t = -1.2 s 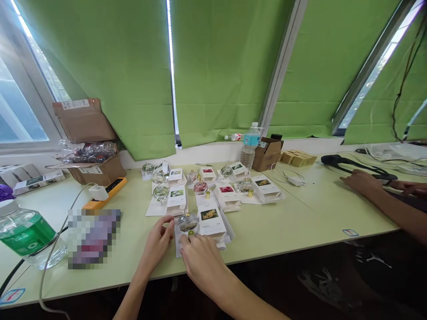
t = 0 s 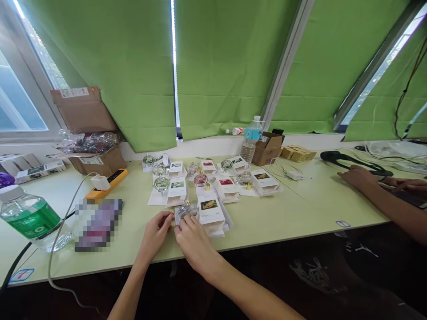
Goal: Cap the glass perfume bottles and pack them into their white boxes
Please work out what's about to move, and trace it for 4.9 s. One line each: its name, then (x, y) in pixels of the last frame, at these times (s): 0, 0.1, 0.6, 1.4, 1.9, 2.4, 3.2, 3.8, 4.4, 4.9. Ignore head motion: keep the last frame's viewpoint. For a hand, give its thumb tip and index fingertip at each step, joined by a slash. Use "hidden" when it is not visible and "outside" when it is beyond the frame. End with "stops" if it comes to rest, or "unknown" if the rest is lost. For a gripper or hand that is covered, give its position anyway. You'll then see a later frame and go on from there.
left hand: (174, 217)/(176, 217) (174, 216)/(176, 217) (174, 216)/(176, 218) (183, 212)/(184, 205) (184, 211)/(186, 203) stops
right hand: (183, 241)/(179, 232) (183, 242)/(179, 231) (183, 241)/(180, 234) (190, 198)/(187, 199) (188, 201)/(185, 206) (190, 202)/(187, 208) (187, 202)/(187, 209) (187, 203)/(183, 208) (187, 205)/(183, 199) (188, 222)/(194, 220)

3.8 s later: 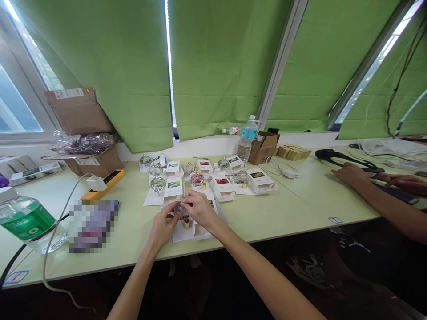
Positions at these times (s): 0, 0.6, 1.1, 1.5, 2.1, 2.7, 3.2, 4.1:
clear glass perfume bottle: (181, 212) (182, 211) (180, 211) (179, 210) (182, 211) (182, 211) (183, 211) (165, 211)
gold perfume cap: (187, 222) (187, 222) (187, 218) (186, 214) (182, 198) (183, 200) (183, 201) (161, 199)
left hand: (181, 213)/(183, 203) (181, 213)/(182, 203) (181, 212)/(183, 203) (181, 213)/(183, 203) (181, 213)/(183, 203) (181, 213)/(182, 203) (183, 214)/(182, 203) (163, 214)/(158, 205)
right hand: (182, 202)/(179, 207) (182, 204)/(178, 199) (183, 221)/(189, 219) (186, 217)/(185, 216) (183, 201)/(180, 202) (183, 203)/(180, 204) (203, 212)/(201, 202) (214, 223)/(204, 217)

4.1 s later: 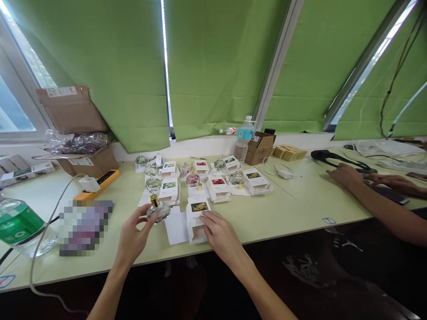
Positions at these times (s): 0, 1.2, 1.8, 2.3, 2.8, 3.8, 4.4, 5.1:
clear glass perfume bottle: (158, 212) (140, 222) stops
gold perfume cap: (154, 200) (137, 211) stops
white box with yellow flower picture: (199, 218) (212, 214) (218, 212) (203, 218) (204, 214) (204, 214) (203, 218) (199, 217)
white folded cardboard insert: (177, 227) (182, 227) (172, 230) (157, 229) (178, 241) (200, 243) (238, 223) (237, 225)
left hand: (156, 215)/(151, 206) (165, 237)/(161, 253) (148, 247)/(144, 247) (129, 252)/(124, 248) (152, 261)/(149, 246) (191, 274)/(172, 245) (197, 227)/(187, 216) (197, 220)/(192, 220)
right hand: (208, 224)/(198, 218) (226, 224)/(217, 213) (230, 220)/(222, 210) (213, 230)/(206, 219) (204, 244)/(188, 236) (190, 259)/(187, 245) (241, 218)/(238, 222) (206, 219)/(207, 219)

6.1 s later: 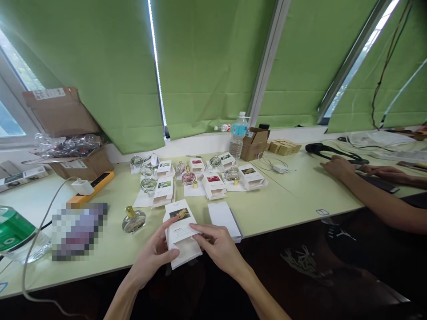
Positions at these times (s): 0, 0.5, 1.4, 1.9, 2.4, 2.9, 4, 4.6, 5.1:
white box with yellow flower picture: (181, 228) (179, 228) (176, 226) (181, 222) (184, 220) (188, 217) (185, 218) stops
left hand: (179, 249)/(178, 218) (174, 236)/(176, 220) (168, 228)/(170, 213) (176, 227)/(176, 212) (181, 224)/(182, 212) (182, 219)/(185, 208) (180, 219)/(181, 207) (180, 221)/(184, 211) (188, 234)/(183, 214)
right hand: (196, 236)/(189, 225) (192, 263)/(188, 228) (187, 263)/(185, 228) (193, 244)/(187, 230) (192, 245)/(189, 224) (199, 237)/(191, 228) (199, 238)/(190, 232) (198, 235)/(193, 229) (200, 233)/(196, 222)

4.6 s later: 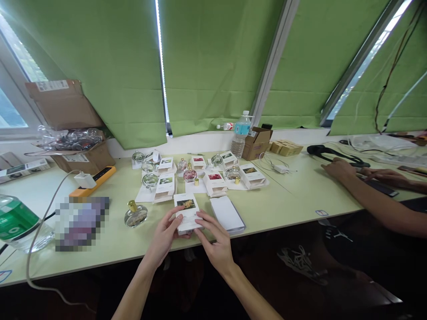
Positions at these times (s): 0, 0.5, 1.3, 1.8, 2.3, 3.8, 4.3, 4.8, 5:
left hand: (182, 216)/(185, 207) (190, 228)/(185, 209) (188, 227)/(185, 210) (178, 217)/(184, 210) (183, 224)/(164, 201) (184, 224)/(185, 221) (185, 221)/(183, 210) (173, 222)/(164, 211) (192, 234)/(194, 233)
right hand: (200, 231)/(195, 224) (201, 229)/(198, 217) (202, 227)/(199, 218) (202, 226)/(199, 220) (203, 225)/(201, 214) (195, 231)/(195, 211) (199, 228)/(198, 208) (234, 210)/(237, 205) (229, 218)/(238, 229)

